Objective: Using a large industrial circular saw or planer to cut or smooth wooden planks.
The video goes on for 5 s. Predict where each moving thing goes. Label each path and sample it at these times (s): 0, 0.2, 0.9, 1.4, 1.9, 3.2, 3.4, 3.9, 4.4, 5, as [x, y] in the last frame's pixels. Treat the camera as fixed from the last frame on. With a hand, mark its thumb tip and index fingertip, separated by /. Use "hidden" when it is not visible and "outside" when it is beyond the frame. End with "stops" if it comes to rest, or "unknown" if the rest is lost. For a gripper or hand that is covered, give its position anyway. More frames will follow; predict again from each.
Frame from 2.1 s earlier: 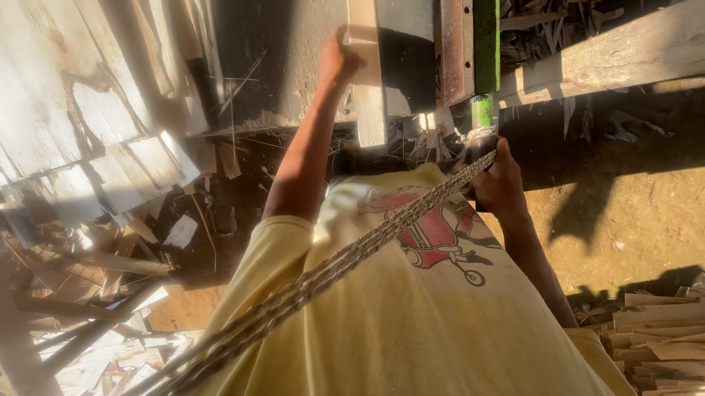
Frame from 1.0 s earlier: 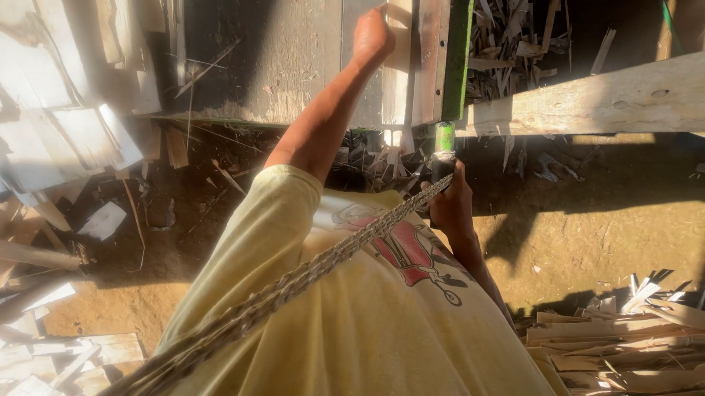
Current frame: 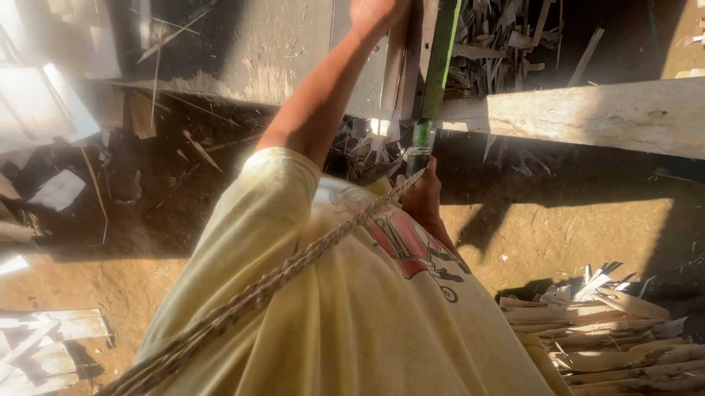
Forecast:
narrow wood veneer strip: [394, 49] [402, 48] [382, 73] [374, 88] [289, 2] [275, 19] [240, 17] [255, 82] [179, 112] [60, 121]
green cutter blade lever with black handle: [434, 66] [449, 67] [479, 93] [479, 93] [479, 93] [442, 82] [472, 63] outside stops
left hand: outside/[401, 11] outside/[401, 9] [376, 49]/[372, 48] [372, 43]/[371, 39] [320, 15]/[314, 4] [316, 22]/[313, 29] [283, 22]/[281, 31] [311, 118]/[307, 106] [229, 149]/[229, 142] [106, 161]/[109, 151]
right hand: [404, 173]/[420, 159] [408, 180]/[426, 161] [438, 179]/[421, 161] [401, 143]/[393, 139] [511, 170]/[486, 149] [406, 189]/[420, 172] [423, 191]/[434, 180] [397, 151]/[394, 144] [327, 155]/[326, 149] [221, 169]/[220, 165]

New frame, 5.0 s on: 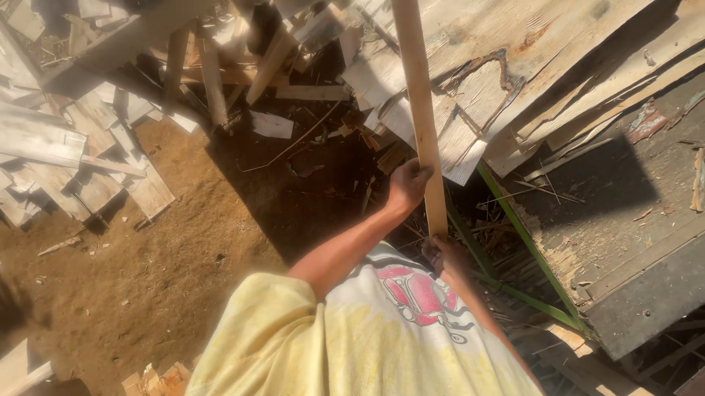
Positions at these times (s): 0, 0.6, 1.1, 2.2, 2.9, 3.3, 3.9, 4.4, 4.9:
veneer sheet with bark-edged notch: [518, 33] [518, 33] [518, 33] outside outside [602, 12] [657, 75] [630, 150] [610, 156]
left hand: [432, 168]/[431, 160] [438, 197]/[430, 179] [451, 168]/[451, 154] [408, 38]/[374, 31] [414, 58]/[421, 64] [432, 116]/[427, 129] [465, 140]/[464, 144] [451, 180]/[447, 189] [483, 170]/[467, 173]
right hand: [438, 225]/[436, 220] [428, 229]/[422, 222] [434, 227]/[431, 217] [483, 118]/[490, 134] [540, 134]/[541, 129] [553, 117]/[572, 114] [634, 185]/[633, 177] [533, 234]/[525, 231] [532, 233]/[524, 237]

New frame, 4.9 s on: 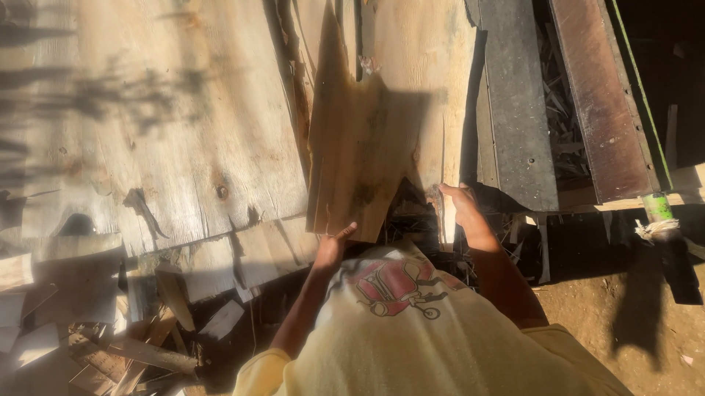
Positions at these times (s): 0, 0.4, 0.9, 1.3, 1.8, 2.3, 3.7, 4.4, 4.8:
veneer sheet with bark-edged notch: [391, 116] [392, 112] [393, 106] [360, 117] [259, 160] [184, 182] [51, 175] stops
wide veneer sheet with round knot: [313, 41] [313, 41] [313, 41] [313, 41] [313, 41] [313, 41] [299, 115] [323, 112] [337, 117]
left hand: [354, 224]/[355, 227] [344, 225]/[344, 223] [342, 222]/[339, 222] [308, 242]/[301, 210] [214, 274]/[216, 270] [135, 323]/[134, 317] [292, 274]/[265, 233] [284, 243]/[261, 232] [287, 236]/[276, 238]
right hand: [439, 184]/[443, 186] [442, 183]/[445, 184] [436, 180]/[450, 168] [409, 177]/[408, 164] [339, 194]/[338, 189] [326, 204]/[323, 187] [354, 149]/[358, 148] [401, 158]/[403, 152] [426, 166]/[425, 161]

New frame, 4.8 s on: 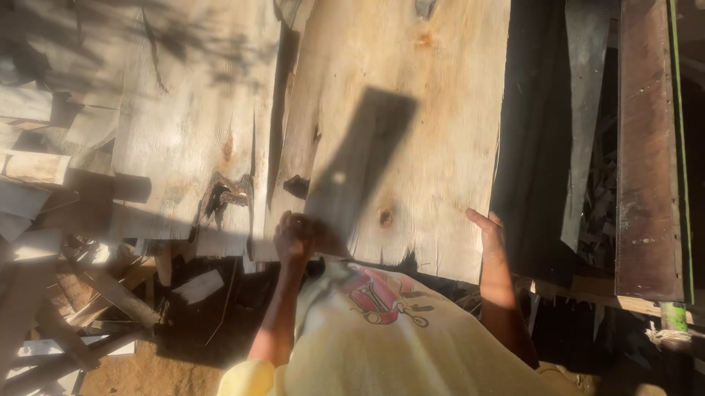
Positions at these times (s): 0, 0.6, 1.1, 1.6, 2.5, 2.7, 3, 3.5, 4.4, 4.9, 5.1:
wide veneer sheet with round knot: [402, 132] [429, 159] [428, 155] [428, 172] [450, 200] [451, 195] [430, 203] [431, 244] [472, 208] [461, 180] [468, 186]
left hand: [315, 220]/[302, 218] [331, 221]/[312, 201] [325, 228]/[304, 203] [309, 218]/[302, 196] [329, 262]/[334, 249] [336, 263]/[336, 249] [337, 281]/[330, 269] [321, 346]/[309, 330] [345, 277]/[341, 264] [346, 243]/[353, 231] [375, 261]/[368, 243]
right hand: [470, 210]/[469, 204] [496, 242]/[493, 233] [478, 252]/[477, 237] [471, 279]/[493, 274] [469, 302]/[503, 251] [474, 289]/[492, 265] [463, 257]/[455, 250] [468, 266]/[468, 237] [480, 270]/[482, 256] [485, 268]/[485, 283] [489, 282]/[490, 279]

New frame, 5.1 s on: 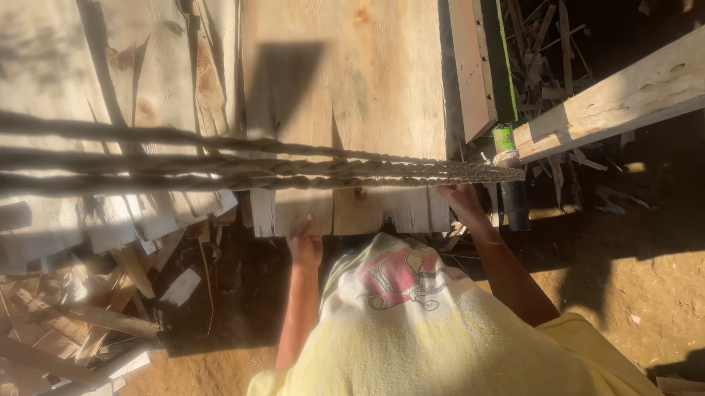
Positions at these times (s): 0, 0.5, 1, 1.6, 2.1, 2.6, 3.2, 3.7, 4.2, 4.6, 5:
green cutter blade lever with black handle: [487, 72] [487, 72] [487, 72] [487, 72] [500, 55] [483, 69] [492, 53] [471, 62] [462, 77] [453, 75] [459, 78]
wide veneer sheet with round knot: [347, 110] [342, 134] [323, 131] [346, 125] [348, 112] [344, 100] [339, 71] [345, 87] [339, 83] [334, 59] [338, 61]
left hand: [309, 218]/[298, 206] [303, 231]/[288, 217] [289, 242]/[275, 231] [327, 247]/[308, 234] [326, 244]/[308, 228] [317, 217]/[314, 210] [317, 203]/[305, 186] [323, 206]/[318, 207] [318, 175]/[318, 175] [306, 160]/[310, 160] [312, 167]/[316, 169]
right hand: [437, 188]/[439, 186] [442, 194]/[438, 189] [399, 181]/[406, 160] [505, 169]/[485, 167] [507, 202]/[508, 181] [480, 211]/[477, 182] [476, 211]/[476, 171] [458, 209]/[462, 192] [456, 215]/[461, 195] [440, 215]/[457, 188] [441, 216]/[459, 188]

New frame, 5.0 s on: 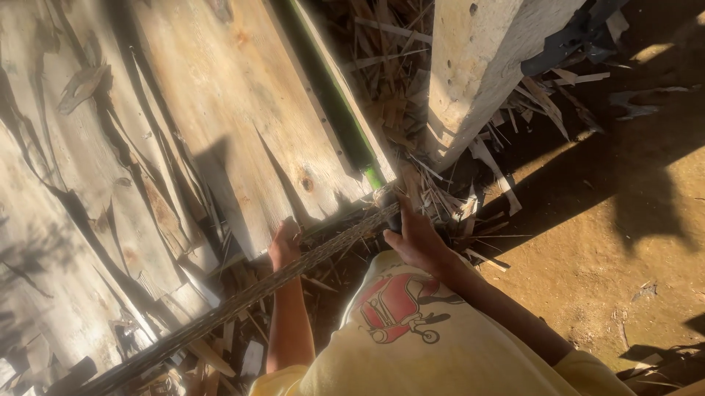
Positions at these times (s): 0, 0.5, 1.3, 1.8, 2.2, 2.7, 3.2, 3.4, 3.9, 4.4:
green cutter blade lever with black handle: [333, 99] [354, 122] [332, 120] [311, 109] [328, 105] [325, 101] [331, 85] [334, 88] [340, 85] [331, 80]
wide veneer sheet with round knot: [253, 121] [297, 158] [283, 165] [273, 174] [286, 159] [273, 150] [257, 137] [266, 145] [271, 142] [279, 141]
left hand: [279, 222]/[286, 220] [305, 224]/[308, 215] [284, 224]/[291, 223] [299, 283]/[294, 277] [314, 275]/[306, 265] [304, 274]/[296, 267] [302, 307]/[288, 296] [301, 301]/[290, 292] [313, 274]/[306, 268] [315, 259]/[315, 249]
right hand: [385, 232]/[393, 195] [408, 226]/[416, 205] [408, 223]/[407, 202] [402, 217]/[403, 202] [405, 221]/[406, 202] [385, 234]/[386, 211] [384, 235]/[386, 206] [387, 233]/[389, 204] [399, 237]/[397, 218] [398, 227]/[399, 220]

